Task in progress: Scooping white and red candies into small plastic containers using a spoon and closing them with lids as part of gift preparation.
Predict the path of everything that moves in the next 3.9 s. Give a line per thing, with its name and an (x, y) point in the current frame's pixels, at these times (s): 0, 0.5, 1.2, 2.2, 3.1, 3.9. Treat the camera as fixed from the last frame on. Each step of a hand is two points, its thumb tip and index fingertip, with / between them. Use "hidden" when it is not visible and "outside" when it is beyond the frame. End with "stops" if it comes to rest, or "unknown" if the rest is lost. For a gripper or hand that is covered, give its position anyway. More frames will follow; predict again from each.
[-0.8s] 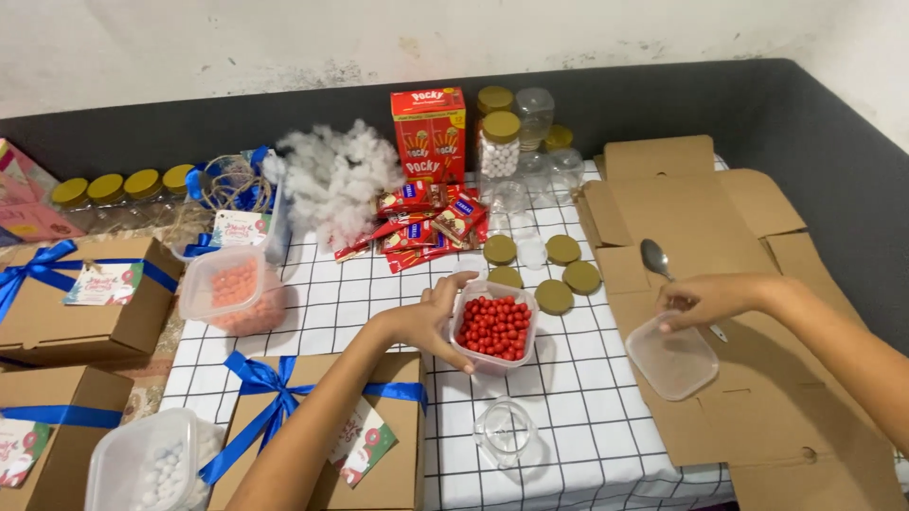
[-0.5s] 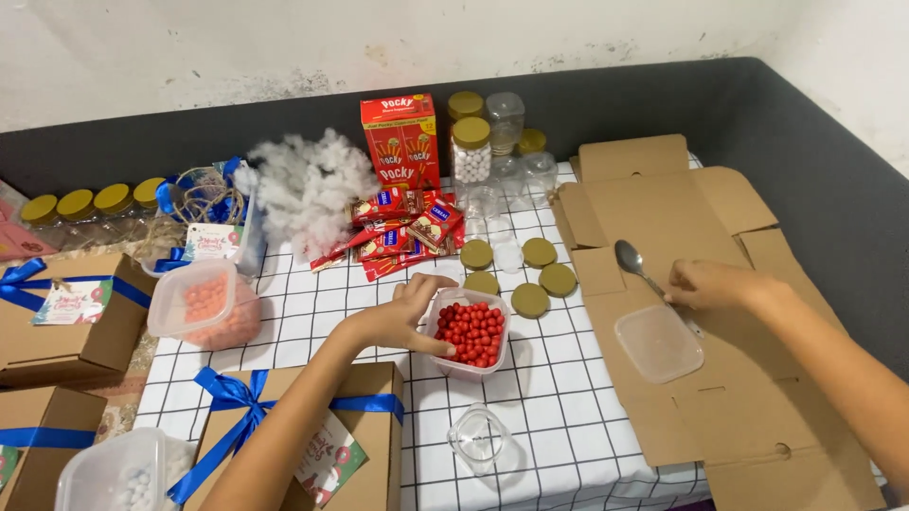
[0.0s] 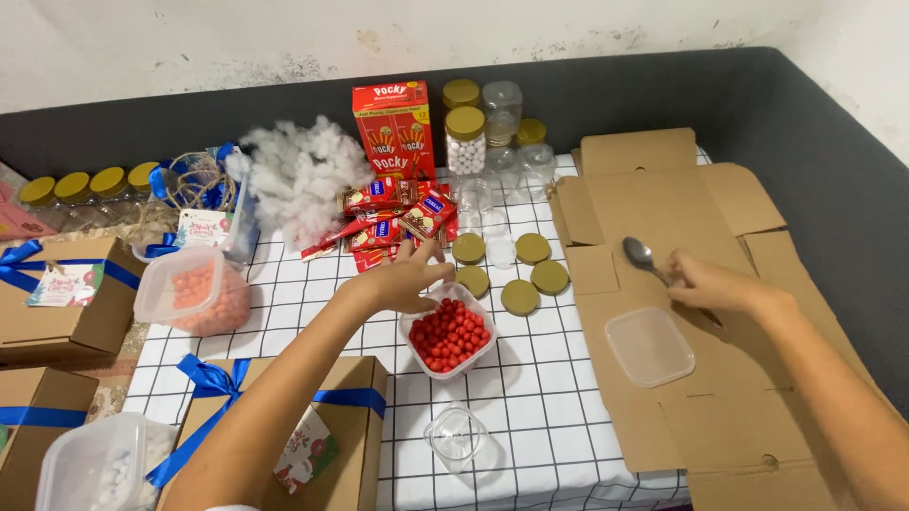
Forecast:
metal spoon: (668, 281) (743, 288) (744, 321) (736, 336) (666, 282) (479, 309)
left hand: (432, 307)/(445, 289) (592, 432)/(625, 392) outside/(618, 492) outside/(566, 510) outside/(480, 456) (472, 463)/(470, 427)
right hand: (674, 292)/(668, 279) (781, 320)/(741, 297) (694, 403)/(710, 347) (699, 376)/(709, 335) (730, 282)/(661, 290) (507, 288)/(491, 317)

